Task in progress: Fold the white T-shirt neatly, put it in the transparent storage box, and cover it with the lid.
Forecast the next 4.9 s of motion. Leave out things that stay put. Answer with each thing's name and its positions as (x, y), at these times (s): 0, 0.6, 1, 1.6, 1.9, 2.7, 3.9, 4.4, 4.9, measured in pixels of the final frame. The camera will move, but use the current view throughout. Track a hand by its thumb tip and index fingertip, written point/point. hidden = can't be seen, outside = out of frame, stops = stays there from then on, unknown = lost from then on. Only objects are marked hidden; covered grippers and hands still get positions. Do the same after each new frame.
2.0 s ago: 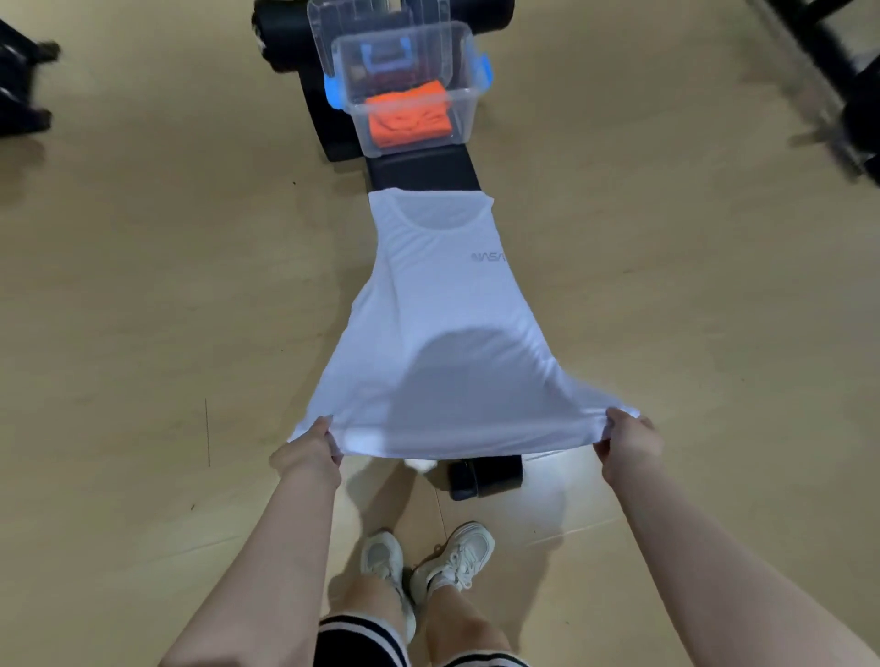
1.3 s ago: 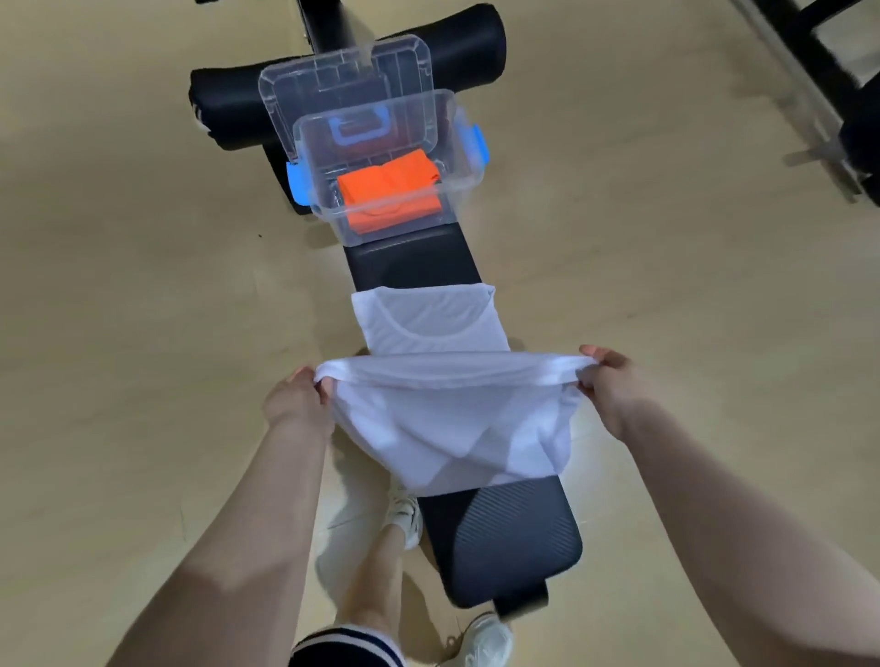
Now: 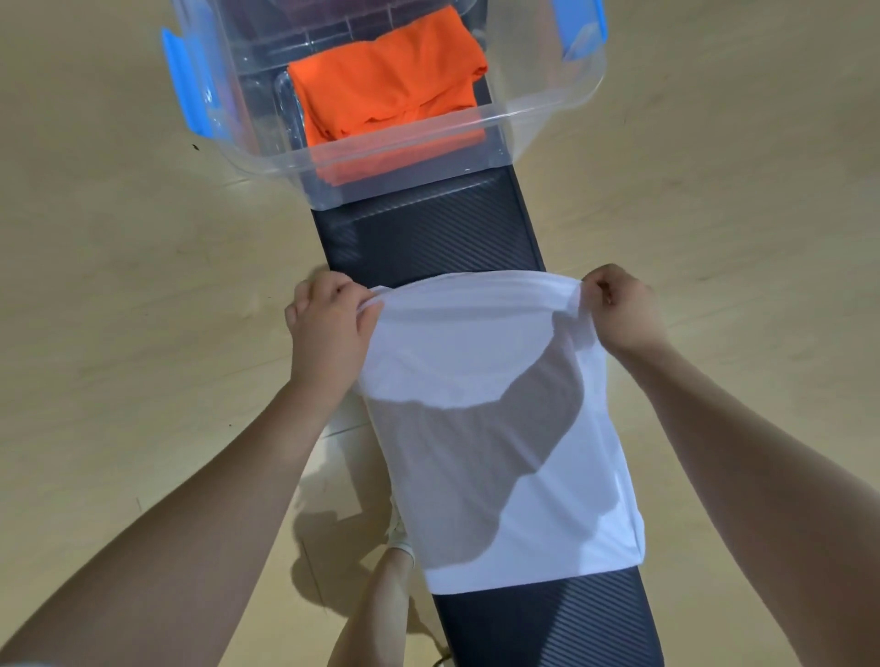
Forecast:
white sleeveless T-shirt: (495, 429) (491, 433) (507, 433) (748, 390) (529, 423) (529, 484) (520, 468) (499, 440) (493, 437)
left hand: (370, 301)/(361, 295) (377, 309)/(366, 302) (462, 319)/(463, 317) (657, 327)/(659, 334) (437, 386)/(446, 391) (381, 416)/(412, 382) (441, 388)/(480, 380) (550, 533)/(587, 491) (624, 585)/(659, 547)
right hand: (593, 285)/(583, 288) (561, 315)/(568, 307) (721, 412)/(724, 416) outside (576, 641)/(571, 606) (469, 580)/(472, 600) (511, 387)/(548, 375) (656, 644)/(669, 629) (684, 652)/outside

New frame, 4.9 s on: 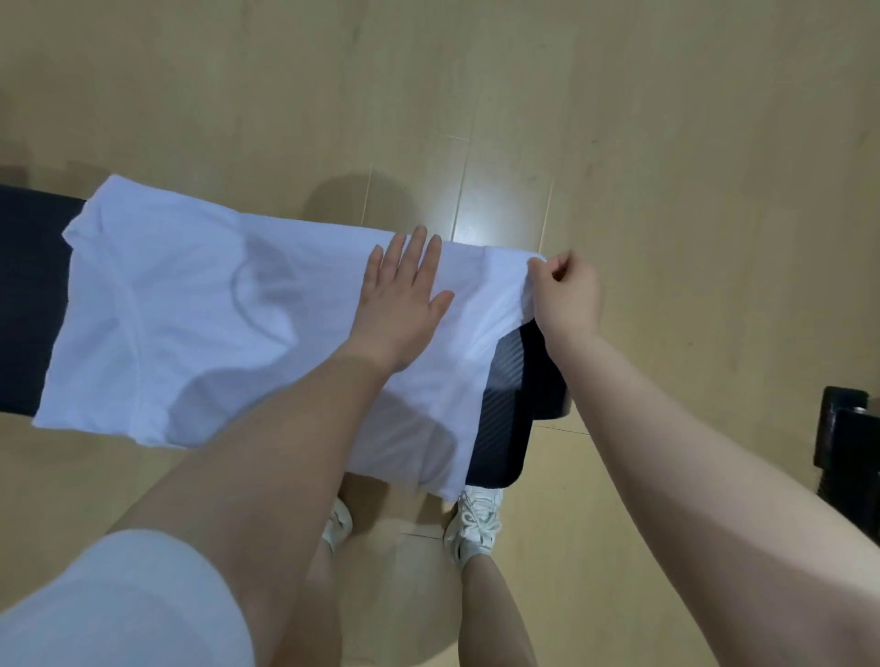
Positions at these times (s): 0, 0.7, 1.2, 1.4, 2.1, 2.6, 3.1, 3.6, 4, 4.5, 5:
white sleeveless T-shirt: (296, 330) (282, 334) (293, 320) (293, 320) (282, 346) (312, 328) (304, 335) (404, 383) (347, 374) (341, 348) (319, 365)
left hand: (443, 286)/(431, 231) (438, 288)/(423, 232) (426, 462)/(397, 406) (429, 492)/(389, 427) (417, 497)/(434, 488) (422, 476)/(445, 443) (422, 509)/(426, 509) (502, 589)/(521, 607) (373, 573)/(369, 565) (284, 477)/(288, 489) (345, 490)/(291, 443)
right hand: (539, 262)/(546, 274) (494, 318)/(516, 271) (489, 408)/(495, 355) (536, 412)/(538, 365) (521, 332)/(542, 331) (525, 282)/(537, 293) (523, 264)/(521, 258) (616, 259)/(632, 253) (452, 210)/(457, 216) (319, 223)/(314, 225) (434, 273)/(412, 302)

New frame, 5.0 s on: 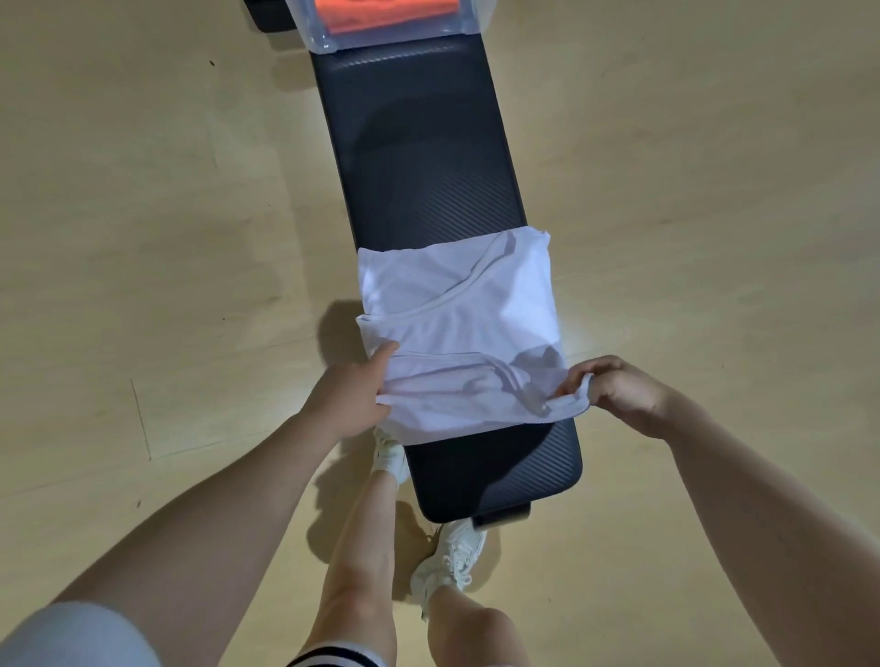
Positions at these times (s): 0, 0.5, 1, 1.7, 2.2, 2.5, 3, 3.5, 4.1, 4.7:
white sleeveless T-shirt: (465, 337) (470, 340) (465, 339) (462, 325) (466, 324) (465, 319) (460, 319) (470, 313) stops
left hand: (384, 397)/(397, 340) (387, 361)/(386, 358) (379, 306)/(374, 306) (359, 286)/(352, 285) (351, 257)/(351, 248) (432, 310)/(425, 276) (437, 325)/(430, 265) (460, 272)/(457, 247) (405, 322)/(424, 313) (345, 289)/(352, 255)
right hand: (591, 406)/(571, 402) (583, 340)/(571, 329) (545, 257)/(546, 262) (578, 233)/(575, 228) (563, 231)/(573, 204) (437, 291)/(449, 259) (538, 306)/(555, 285) (600, 368)/(607, 367) (479, 513)/(492, 508) (377, 421)/(390, 429)

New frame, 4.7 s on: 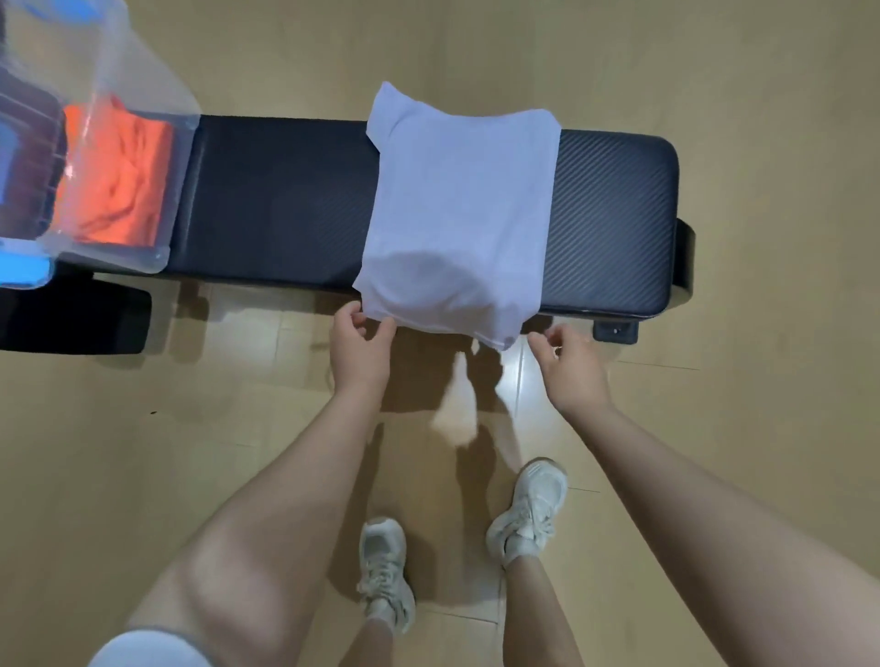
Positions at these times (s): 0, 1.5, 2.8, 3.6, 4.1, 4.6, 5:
white sleeveless T-shirt: (458, 220) (452, 266) (457, 222) (456, 231) (453, 228) (457, 229) (450, 217)
left hand: (388, 312)/(359, 299) (379, 324)/(384, 318) (386, 188)/(384, 195) (429, 320)/(436, 286) (396, 229)/(407, 237) (418, 308)/(415, 268) (387, 238)/(390, 273)
right hand: (533, 329)/(546, 328) (553, 340)/(582, 323) (554, 218)/(533, 192) (512, 279)/(511, 268) (504, 235)/(500, 203) (518, 191)/(518, 203) (448, 259)/(441, 240)

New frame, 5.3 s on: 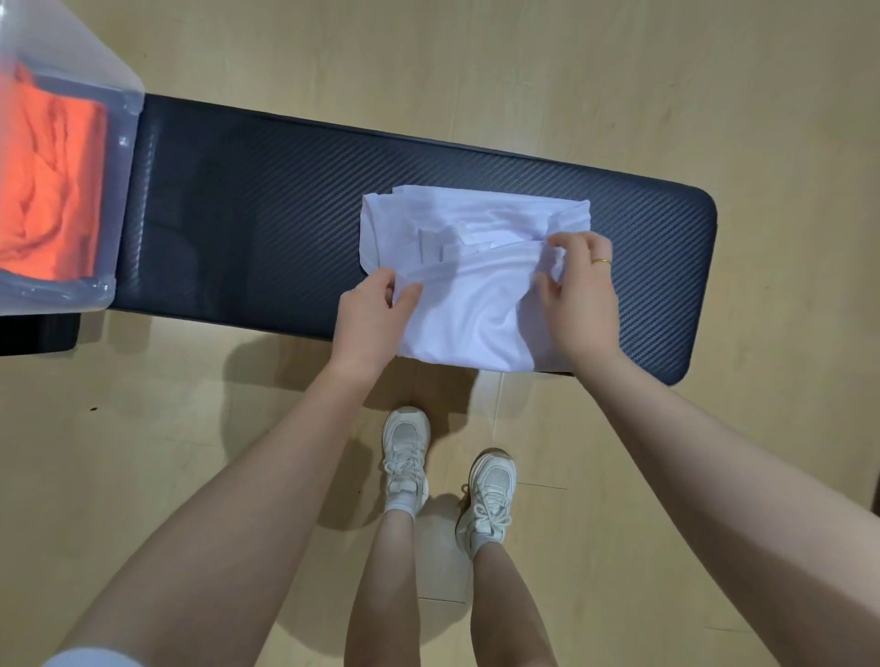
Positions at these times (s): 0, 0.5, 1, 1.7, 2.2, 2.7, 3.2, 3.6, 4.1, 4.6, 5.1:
white sleeveless T-shirt: (476, 278) (479, 279) (482, 279) (479, 273) (477, 275) (477, 275) (477, 275) (477, 275) (469, 277) (467, 275) (526, 282)
left hand: (413, 282)/(395, 308) (396, 265)/(390, 268) (399, 272)/(393, 277) (461, 301)/(433, 239) (483, 334)/(442, 220) (493, 326)/(452, 219) (497, 346)/(465, 255) (500, 350)/(476, 277) (493, 353)/(501, 364) (547, 343)/(552, 348) (558, 381)/(552, 374)
right hand: (546, 271)/(550, 237) (586, 233)/(567, 221) (590, 238)/(577, 231) (470, 312)/(476, 260) (517, 239)/(540, 181) (532, 353)/(559, 305) (547, 196)/(565, 147) (580, 298)/(607, 237) (579, 231)/(576, 191) (573, 237)/(581, 233) (628, 217)/(641, 201)

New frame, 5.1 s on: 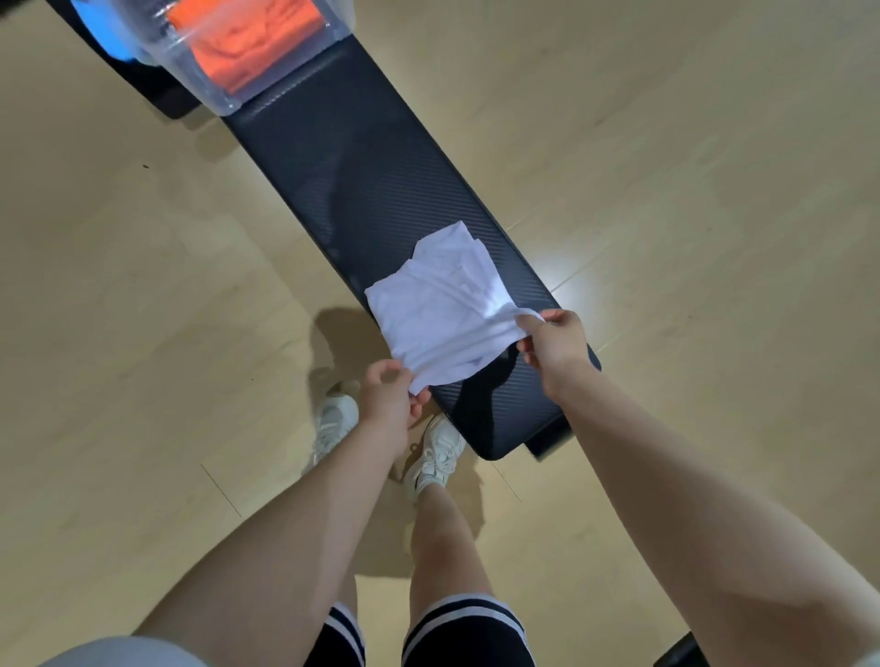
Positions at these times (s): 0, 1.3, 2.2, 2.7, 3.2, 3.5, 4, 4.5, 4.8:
white sleeveless T-shirt: (447, 309) (436, 261) (447, 293) (365, 231) outside outside (245, 0) outside outside
left hand: (409, 371)/(410, 365) (406, 305)/(399, 261) (406, 288)/(408, 272) (233, 212)/(258, 206) outside outside outside outside outside
right hand: (522, 320)/(536, 318) (390, 312)/(392, 276) (459, 289)/(462, 299) (352, 206)/(372, 213) outside outside outside/(289, 21) outside outside

